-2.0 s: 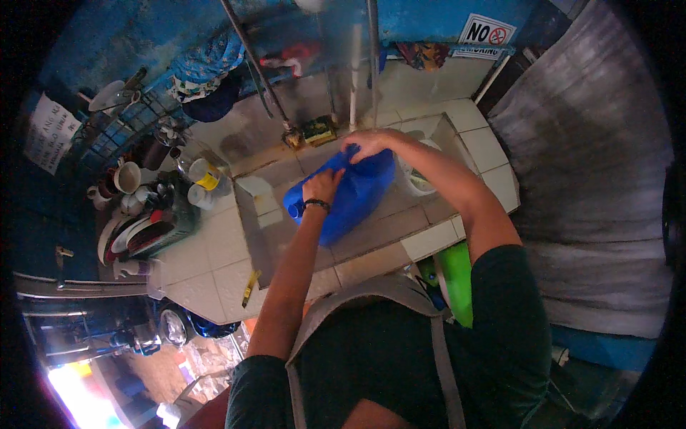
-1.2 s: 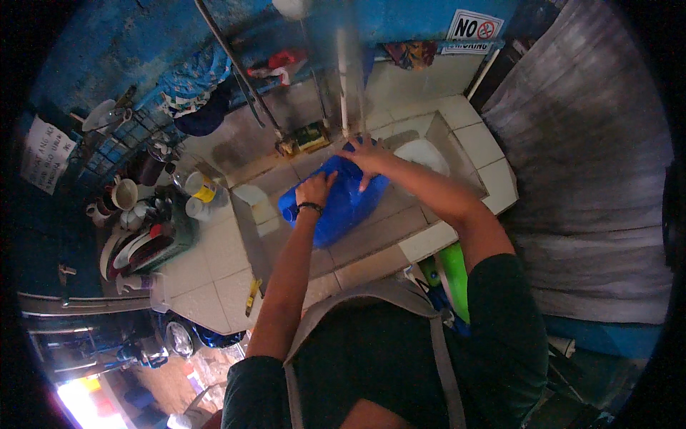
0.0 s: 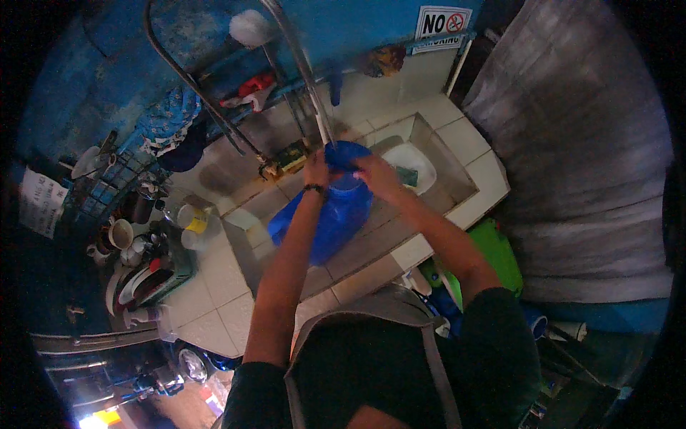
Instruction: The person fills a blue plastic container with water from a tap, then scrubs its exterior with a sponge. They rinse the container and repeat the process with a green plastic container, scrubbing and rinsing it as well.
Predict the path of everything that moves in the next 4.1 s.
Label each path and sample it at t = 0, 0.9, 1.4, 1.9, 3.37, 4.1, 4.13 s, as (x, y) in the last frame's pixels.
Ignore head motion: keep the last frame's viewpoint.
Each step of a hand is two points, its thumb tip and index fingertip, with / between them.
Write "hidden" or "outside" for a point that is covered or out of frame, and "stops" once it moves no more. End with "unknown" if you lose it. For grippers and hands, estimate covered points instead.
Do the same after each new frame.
round blue screw lid: (346, 157) (323, 150) (316, 131) (296, 189) (302, 191) hidden hidden
translucent white inner lid: (345, 181) (343, 176) (342, 174) (340, 170) (333, 156) (365, 136) (369, 134)
left hand: (324, 148)/(324, 148) (306, 149)/(335, 140) (330, 150)/(325, 135) (320, 207)/(309, 196) (310, 199)/(301, 187) (347, 153)/(341, 150) (353, 151)/(347, 146)
right hand: (357, 175)/(354, 160) (336, 159)/(331, 149) (352, 163)/(349, 161) (343, 170)/(344, 166) (341, 159)/(335, 151) (375, 122)/(372, 110) (381, 125)/(379, 113)

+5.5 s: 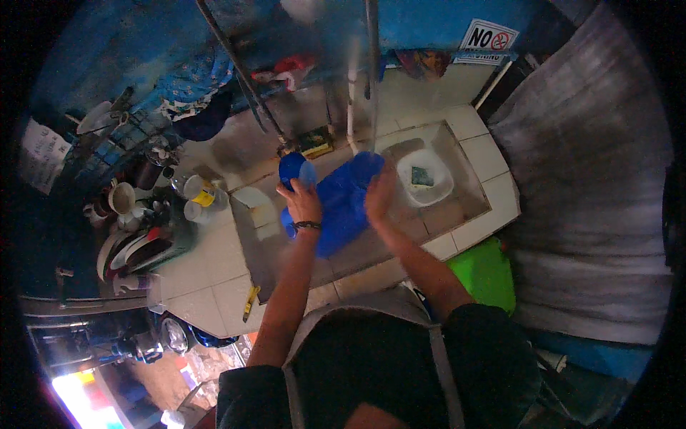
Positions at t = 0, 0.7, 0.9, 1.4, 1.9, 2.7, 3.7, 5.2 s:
blue plastic water container: (339, 206) (343, 205) (343, 206) (348, 210) (348, 210) (344, 203) (371, 185) (296, 255)
round blue screw lid: (294, 171) (296, 169) (295, 169) (309, 161) (386, 133) (282, 158) (302, 205) (253, 212)
translucent white inner lid: (308, 175) (310, 176) (310, 176) (319, 172) (377, 155) (286, 164) (296, 204) (256, 215)
left hand: (310, 184)/(293, 179) (311, 183)/(295, 176) (312, 181)/(294, 174) (315, 169)/(298, 162) (382, 156)/(391, 132) (280, 159)/(271, 143) (288, 197)/(300, 189) (251, 212)/(241, 204)
right hand: (374, 172)/(384, 161) (378, 196)/(369, 187) (356, 171)/(346, 163) (360, 153)/(358, 153) (409, 139)/(411, 142) (330, 197)/(328, 199) (410, 196)/(422, 181) (351, 240)/(345, 239)

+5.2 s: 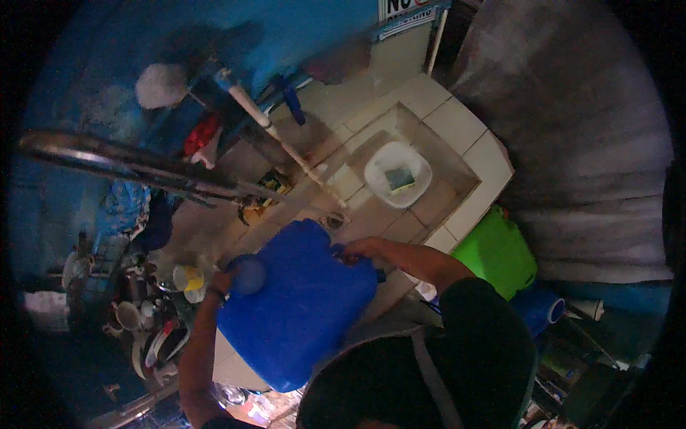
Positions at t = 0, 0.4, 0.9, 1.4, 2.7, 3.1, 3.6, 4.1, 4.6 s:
blue plastic water container: (297, 302) (299, 292) (291, 288) (295, 263) (313, 306) stops
round blue screw lid: (244, 275) (263, 247) (190, 302) (215, 356) (270, 229) (330, 179) (339, 184) (329, 206) (279, 186)
translucent white inner lid: (248, 276) (267, 246) (192, 301) (216, 354) (271, 231) (330, 180) (338, 186) (321, 194) (281, 212)
left hand: (242, 276)/(231, 270) (258, 251)/(255, 249) (169, 304)/(175, 297) (200, 367)/(203, 358) (253, 238)/(244, 230) (319, 182)/(308, 163) (324, 171)/(323, 161) (320, 184)/(313, 169) (261, 210)/(270, 200)
right hand: (346, 265)/(341, 266) (334, 249)/(336, 255) (335, 243)/(336, 247) (319, 215)/(305, 195) (279, 193)/(283, 197) (341, 159)/(343, 161) (350, 163)/(352, 170) (345, 180)/(344, 179) (287, 171)/(281, 152)

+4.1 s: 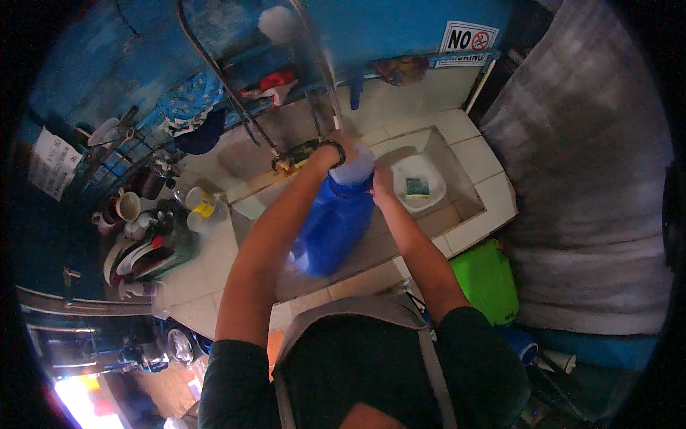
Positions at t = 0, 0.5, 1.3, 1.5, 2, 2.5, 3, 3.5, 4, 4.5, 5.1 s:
blue plastic water container: (334, 223) (334, 223) (334, 223) (334, 223) (341, 203) (349, 197) (345, 209) (304, 226) (292, 222) (271, 247) (308, 197)
round blue screw lid: (354, 182) (325, 142) (366, 163) (333, 180) (260, 221) (288, 194) (274, 209) (267, 252) (244, 239) (165, 183) (295, 427)
translucent white inner lid: (354, 164) (314, 168) (276, 199) (269, 204) (252, 219) (262, 213) (271, 208) (263, 253) (243, 240) (160, 187) (296, 428)
left hand: (357, 154)/(354, 143) (301, 158)/(308, 157) (361, 159)/(369, 153) (348, 162)/(357, 148) (260, 222)/(260, 204) (281, 189)/(283, 181) (267, 201)/(263, 194) (252, 259)/(266, 252) (238, 245)/(246, 241) (144, 191)/(132, 195) outside
right hand: (375, 163)/(373, 165) (336, 132)/(336, 117) (358, 195)/(360, 205) (319, 212)/(317, 220) (372, 214)/(373, 215) (385, 211)/(391, 196) (380, 221)/(385, 205) (347, 211)/(344, 192) (352, 195)/(341, 169) (352, 251)/(351, 253) (370, 224)/(369, 229)

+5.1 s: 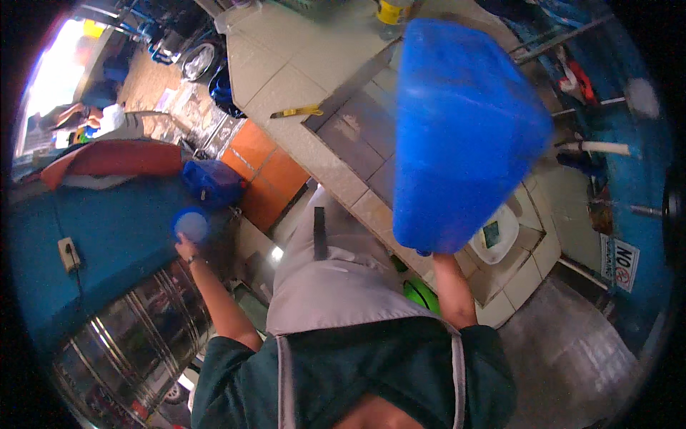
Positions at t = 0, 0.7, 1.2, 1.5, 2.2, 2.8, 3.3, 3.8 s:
blue plastic water container: (463, 134) (503, 135) (452, 107) (408, 94) (261, 52) (217, 15) stops
round blue screw lid: (191, 225) (209, 117) (208, 52) outside outside outside stops
translucent white inner lid: (191, 226) (211, 119) (213, 54) hidden hidden hidden hidden hidden
green plastic water container: (420, 296) (420, 296) (420, 296) (420, 296) (420, 296) (420, 296) (420, 296) (399, 305)
left hand: (176, 227)/(179, 234) (192, 121)/(190, 131) (203, 59)/(192, 57) outside outside (176, 21)/(173, 11) outside outside/(458, 16)
right hand: (450, 205)/(444, 205) (447, 214)/(442, 214) (473, 221)/(469, 220) (480, 159)/(494, 144) (252, 20)/(255, 19) outside (275, 51)/(276, 22) (394, 355)/(395, 359)

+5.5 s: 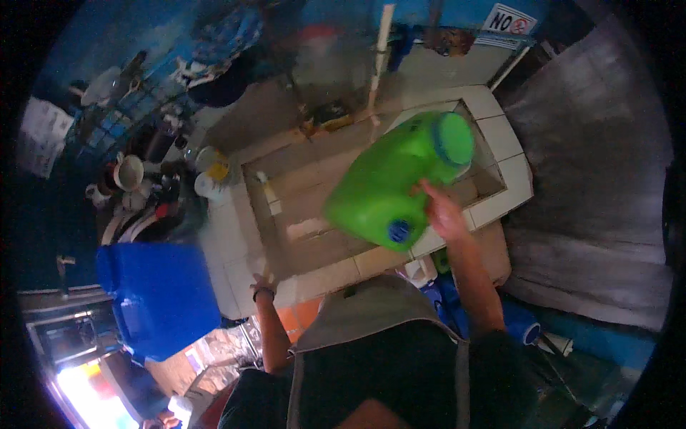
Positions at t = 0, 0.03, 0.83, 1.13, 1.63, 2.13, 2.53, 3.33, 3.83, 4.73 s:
green plastic water container: (399, 180) (388, 182) (354, 186) (354, 185) (349, 193) stops
yellow utility knife: hidden hidden (324, 228) (393, 182) (406, 180) (411, 186) (404, 180) (398, 190) (388, 190) (401, 155)
left hand: (279, 283)/(261, 269) (279, 283)/(261, 269) (322, 228)/(318, 220) (362, 192)/(363, 174) (363, 185)/(366, 171) (369, 182)/(370, 175) (374, 179)/(374, 175) (379, 187)/(382, 180) (380, 186)/(382, 182) (372, 178)/(376, 171)
right hand: (428, 183)/(423, 176) (408, 180)/(405, 173) (347, 211)/(347, 202) (391, 188)/(388, 184) (406, 191)/(404, 184) (410, 188)/(404, 178) (405, 188)/(405, 173) (403, 202)/(403, 187) (390, 199)/(390, 192) (397, 166)/(401, 152)

